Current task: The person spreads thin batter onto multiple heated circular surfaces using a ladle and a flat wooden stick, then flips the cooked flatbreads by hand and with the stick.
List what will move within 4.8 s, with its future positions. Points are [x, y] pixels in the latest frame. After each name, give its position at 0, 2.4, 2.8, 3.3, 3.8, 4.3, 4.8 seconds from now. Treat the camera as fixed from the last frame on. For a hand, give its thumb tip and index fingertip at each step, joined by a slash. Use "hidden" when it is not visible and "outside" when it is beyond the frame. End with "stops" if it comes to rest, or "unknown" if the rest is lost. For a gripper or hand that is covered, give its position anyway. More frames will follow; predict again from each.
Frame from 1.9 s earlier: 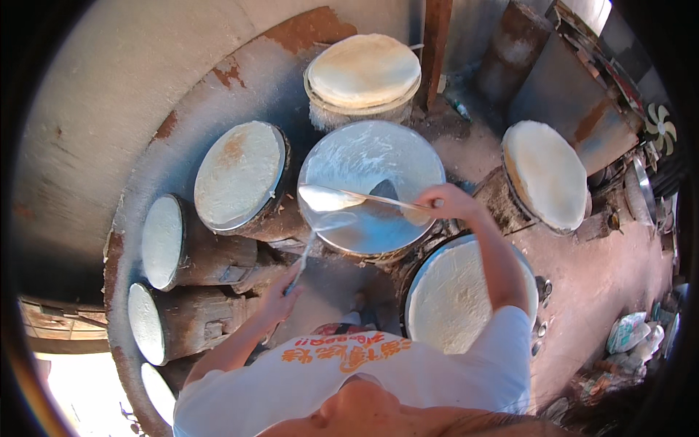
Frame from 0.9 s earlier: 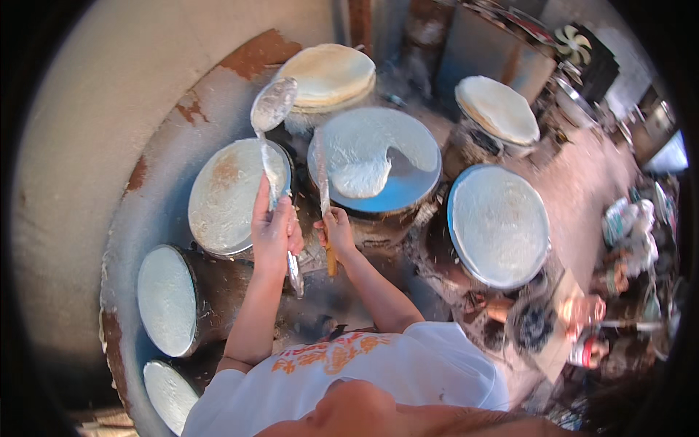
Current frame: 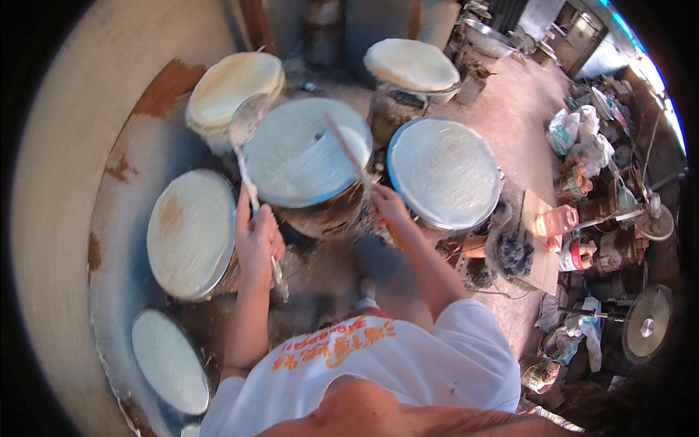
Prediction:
metal ladle: [249, 186] outside hidden hidden hidden hidden hidden
long flat wooden stick: [356, 166] [290, 387] [238, 313] [303, 167] [298, 155] [225, 143] [228, 140]
thin flatbread with a brown patch: [191, 233] [191, 233] [191, 233] [191, 233] [182, 237] [170, 232] [168, 230]
left hand: [263, 210]/[247, 188] outside outside [229, 331]/[214, 324] [212, 261]/[209, 259] [186, 264]/[182, 264] [192, 262]/[184, 253]
right hand: [370, 200]/[364, 194] [324, 370]/[319, 372] [277, 328]/[285, 328] [265, 195]/[273, 208] [260, 192]/[266, 202] [239, 183]/[250, 178] [249, 177]/[257, 168]

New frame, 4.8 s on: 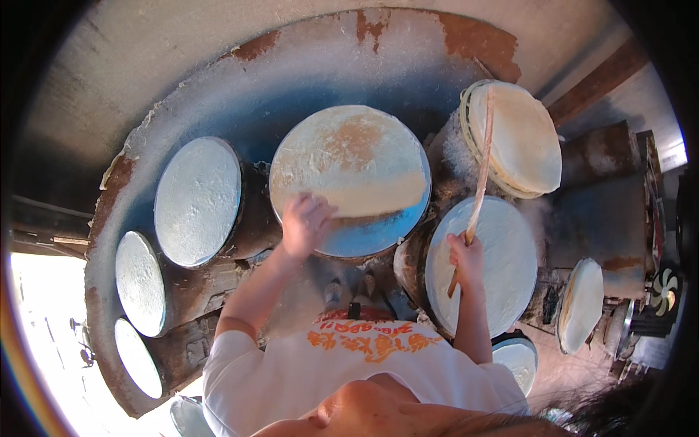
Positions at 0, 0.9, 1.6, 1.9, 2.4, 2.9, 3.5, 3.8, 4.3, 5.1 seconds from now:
long flat wooden stick: [479, 191] [476, 170] [519, 410] [510, 432] outside [505, 430] [524, 435] [539, 411] [552, 365] [337, 321]
thin flatbread with a brown patch: [348, 166] [388, 209] [495, 390] [502, 400] [555, 408] [591, 290] [582, 300] stops
small dark wiping cloth: hidden hidden hidden hidden hidden hidden hidden [475, 425] [500, 405] [420, 307]
left hand: [328, 217]/[333, 208] [337, 264]/[344, 258] [447, 396]/[457, 401] [456, 396]/[461, 400] [571, 389]/[577, 381] [584, 256]/[581, 251] [525, 388]/[526, 385] [491, 428]/[491, 429] [486, 407]/[489, 406] [374, 380]/[381, 373]
right hand: [447, 236]/[461, 243] [438, 222]/[443, 217] [484, 414]/[484, 417] [483, 432]/[477, 436] outside [483, 430]/[480, 431] [509, 430]/[507, 419] [470, 427]/[477, 428] [507, 407]/[509, 405] [431, 305]/[435, 300]

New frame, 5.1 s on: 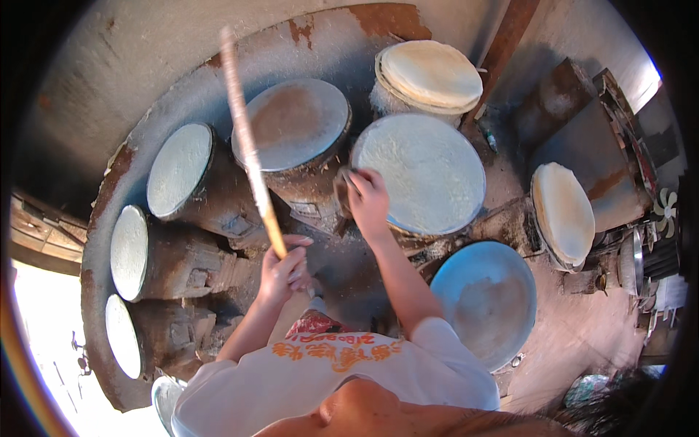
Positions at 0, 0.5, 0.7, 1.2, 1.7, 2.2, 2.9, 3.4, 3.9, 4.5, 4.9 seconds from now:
metal ladle: hidden hidden hidden hidden hidden hidden hidden hidden [184, 399] [203, 412] [202, 401]
long flat wooden stick: [250, 158] [155, 149] [150, 160] [148, 161] [167, 142] [171, 170] [203, 149] [374, 249] [249, 266] [168, 390] [140, 367]
small dark wiping cloth: [344, 188] [337, 101] [286, 86] [231, 141] [294, 148] [334, 172] [292, 248] hidden hidden hidden hidden
left hand: [299, 249]/[306, 241] [196, 191]/[199, 187] [196, 192]/[198, 189] [191, 185]/[193, 182] [197, 189]/[202, 185] [196, 229]/[200, 226] [222, 229]/[227, 223] [367, 313]/[360, 317] [204, 349]/[204, 343] [216, 411]/[214, 415] [204, 393]/[207, 398]
right hand: [355, 186]/[356, 177] [338, 97]/[342, 99] [284, 90]/[287, 91] [237, 147]/[237, 150] [289, 154]/[289, 148] [331, 170]/[336, 170] [302, 247]/[303, 238] [484, 379]/[485, 380] [279, 312]/[276, 310] [177, 371]/[173, 377] [151, 359]/[143, 357]

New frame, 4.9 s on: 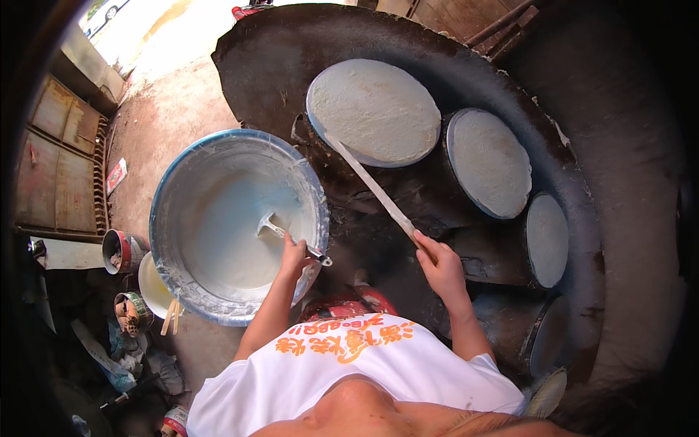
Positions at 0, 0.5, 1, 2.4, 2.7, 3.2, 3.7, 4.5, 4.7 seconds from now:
metal ladle: [288, 239] [298, 214] [298, 214] hidden hidden hidden hidden hidden hidden
long flat wooden stick: [380, 194] [378, 189] [408, 195] [549, 168] [536, 229] [519, 261] [511, 274] [583, 180] [587, 207]
thin pale flatbread: [374, 113] [372, 113] [376, 113] [437, 159] [434, 164] [476, 164] [480, 160] [550, 139] [528, 159]
left hand: [301, 241]/[284, 231] [301, 191]/[294, 176] [325, 99]/[328, 96] [465, 107]/[466, 98] [471, 108]/[473, 100] [479, 193]/[487, 187] [484, 194]/[490, 190] [583, 145]/[588, 140] [591, 168]/[596, 162]
right hand: [418, 253]/[417, 232] [412, 251]/[409, 229] [435, 265]/[435, 246] [549, 202]/[553, 200] [542, 262]/[549, 254] [524, 298]/[533, 291] [510, 320]/[518, 313] [556, 195]/[563, 194] [553, 234]/[557, 231]

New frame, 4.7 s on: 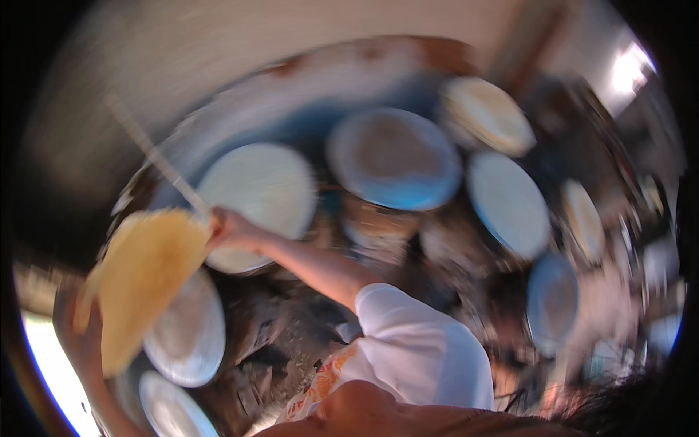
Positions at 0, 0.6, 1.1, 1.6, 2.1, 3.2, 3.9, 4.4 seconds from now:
long flat wooden stick: [169, 172] [555, 117] [537, 112] [447, 147] [232, 330] outside outside outside
thin pale flatbread: [147, 282] [489, 89] [492, 111] stops
left hand: [94, 294]/[84, 283] [521, 34]/[511, 16] [492, 125]/[476, 123] [272, 382]/[260, 382] outside outside outside outside
right hand: [215, 241]/[215, 219] [527, 135]/[538, 139] [521, 136]/[525, 137] [468, 206]/[463, 210] [307, 345]/[315, 342] outside outside outside

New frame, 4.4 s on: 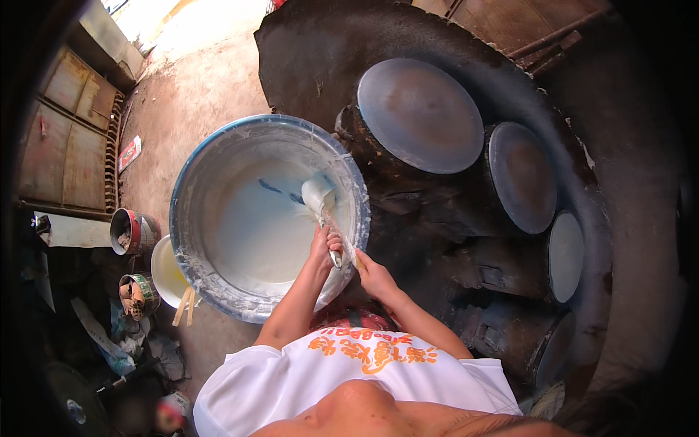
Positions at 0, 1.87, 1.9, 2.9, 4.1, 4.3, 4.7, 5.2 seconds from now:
metal ladle: [325, 221] [512, 305] [535, 315] [560, 374] [572, 328] [573, 323] [572, 318] [571, 346]
long flat wooden stick: [344, 240] [489, 304] [511, 315] [534, 382] [551, 375] [557, 374] [566, 352] [563, 358]
left hand: [324, 225]/[326, 224] [503, 301]/[484, 320] [523, 316]/[509, 333] [560, 374]/[561, 372] [563, 325]/[570, 326] [563, 321]/[570, 323] [562, 315]/[570, 317] [565, 352]/[568, 343]
right hand: [361, 268]/[359, 250] [463, 353]/[466, 331] [479, 364]/[484, 343] [526, 378]/[529, 383] [535, 375]/[540, 373] [536, 380]/[542, 378] [547, 361]/[551, 360] [548, 373]/[552, 368]

